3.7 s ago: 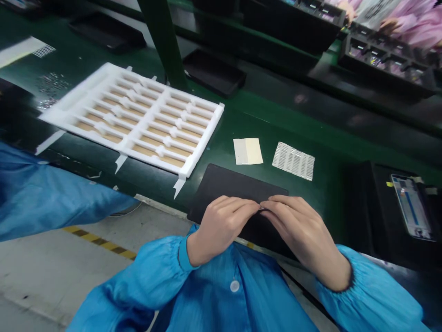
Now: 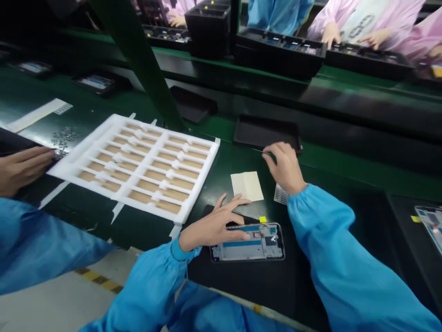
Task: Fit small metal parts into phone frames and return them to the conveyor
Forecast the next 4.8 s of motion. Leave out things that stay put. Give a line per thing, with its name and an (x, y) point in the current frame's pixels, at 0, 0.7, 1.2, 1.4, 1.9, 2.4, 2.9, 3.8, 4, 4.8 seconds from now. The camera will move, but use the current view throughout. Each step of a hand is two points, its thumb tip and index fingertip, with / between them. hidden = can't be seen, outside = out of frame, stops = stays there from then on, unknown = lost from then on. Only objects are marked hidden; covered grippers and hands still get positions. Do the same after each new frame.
phone frame with blue strips: (247, 243) (235, 249) (236, 250) (238, 253) (253, 273) (258, 278) (269, 280) (289, 232) (289, 232) (275, 244)
pale yellow backing sheet: (247, 186) (242, 187) (243, 189) (240, 191) (240, 198) stops
left hand: (250, 240)/(239, 238) (244, 243)/(231, 241) (245, 243)/(233, 242) (244, 245)/(243, 241) (252, 270)/(260, 256) (254, 269)/(260, 270) (255, 270)/(264, 270) (298, 221)/(301, 220) (298, 221)/(301, 219) (269, 242)/(278, 240)
right hand: (263, 158)/(260, 157) (245, 204)/(244, 209) (259, 207)/(261, 210) (266, 233)/(267, 227) (269, 265)/(270, 263) (272, 275)/(272, 259) (283, 279)/(267, 272) (313, 184)/(307, 187) (312, 185)/(308, 188) (306, 218)/(312, 218)

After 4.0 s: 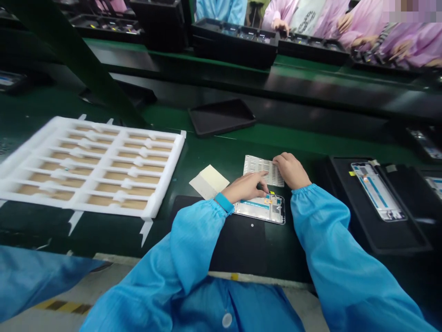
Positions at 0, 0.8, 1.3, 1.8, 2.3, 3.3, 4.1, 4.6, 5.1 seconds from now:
phone frame with blue strips: (257, 207) (232, 212) (214, 226) (214, 229) (212, 229) (78, 227) outside (18, 200) hidden
left hand: (264, 195)/(267, 194) (231, 215)/(240, 211) (211, 227)/(215, 222) (207, 232)/(216, 227) (207, 231)/(216, 226) (58, 236)/(76, 227) outside (4, 196)/(10, 192) unknown
right hand: (275, 163)/(272, 166) (255, 184)/(258, 183) (225, 223)/(221, 223) (223, 228)/(218, 229) (234, 234)/(220, 224) (190, 135)/(192, 133) (217, 158)/(220, 153) (231, 170)/(233, 166) (209, 183)/(217, 175)

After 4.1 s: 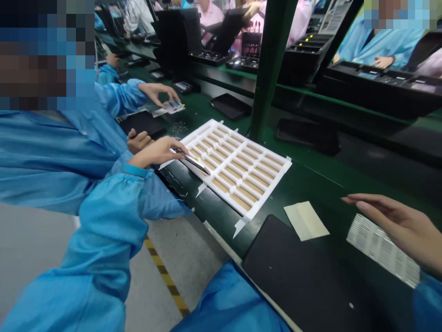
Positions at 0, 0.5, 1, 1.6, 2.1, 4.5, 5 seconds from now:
pale yellow backing sheet: (306, 220) (306, 220) (304, 217) (319, 233) (380, 292) hidden hidden
right hand: (356, 205)/(348, 198) (372, 227)/(361, 219) (305, 214)/(318, 212) (338, 231)/(322, 221) (379, 315)/(404, 269) unknown

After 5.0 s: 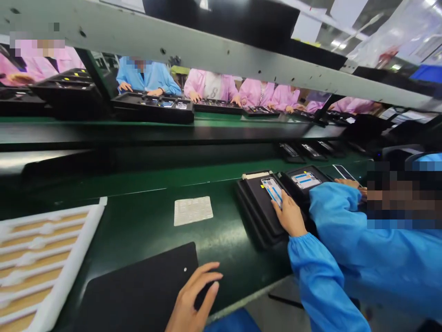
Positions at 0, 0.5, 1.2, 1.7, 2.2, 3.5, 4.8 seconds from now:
phone frame with blue strips: (276, 193) (225, 224) (191, 268) (184, 255) (186, 255) (152, 270) (156, 267)
black plastic tray with tape: (274, 201) (274, 201) (208, 172) (138, 182) stops
left hand: (217, 284)/(222, 277) (233, 231)/(221, 213) (195, 258)/(198, 261) (193, 245)/(188, 249) (193, 243)/(193, 246) (152, 276)/(158, 271) (157, 269)/(162, 265)
right hand: (273, 200)/(279, 192) (243, 245)/(237, 233) (212, 189)/(214, 186) (198, 188)/(200, 191) (206, 199)/(207, 203) (168, 267)/(170, 268) (181, 258)/(168, 264)

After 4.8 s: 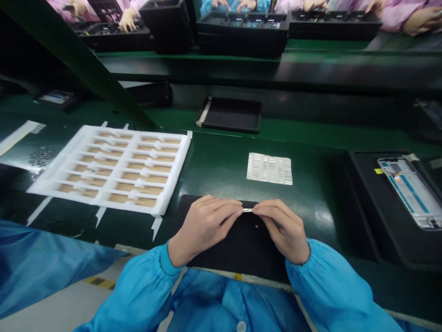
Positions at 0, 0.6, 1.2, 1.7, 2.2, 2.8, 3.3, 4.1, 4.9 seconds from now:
phone frame with blue strips: (238, 210) (233, 204) (247, 195) (248, 196) (231, 215) (217, 224) (212, 226) (221, 226) (217, 233)
left hand: (238, 211)/(243, 211) (231, 211)/(244, 207) (259, 187)/(261, 188) (258, 187)/(260, 189) (245, 218)/(246, 213) (228, 221)/(230, 220) (225, 225)/(230, 224) (225, 230)/(233, 229) (225, 238)/(231, 237)
right hand: (263, 213)/(252, 214) (271, 200)/(258, 192) (280, 159)/(278, 163) (298, 147)/(294, 150) (259, 220)/(258, 214) (242, 220)/(240, 216) (236, 222)/(230, 221) (245, 233)/(234, 226) (237, 230)/(233, 231)

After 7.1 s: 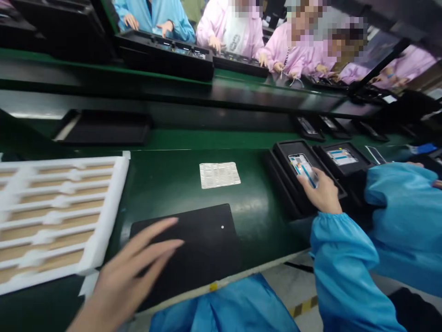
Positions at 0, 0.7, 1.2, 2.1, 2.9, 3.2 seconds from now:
phone frame with blue strips: (305, 172) (266, 203) (194, 220) (192, 218) (213, 216) (213, 218)
black plastic tray: (307, 175) (307, 175) (307, 171) (175, 128) stops
left hand: (165, 260)/(175, 245) (241, 233)/(227, 204) (194, 211)/(196, 215) (206, 207)/(208, 206) (223, 207)/(218, 210) (222, 210)/(216, 212)
right hand: (299, 176)/(309, 169) (272, 205)/(280, 183) (304, 187)/(304, 181) (228, 169)/(228, 171) (230, 169)/(231, 171) (231, 167)/(232, 170)

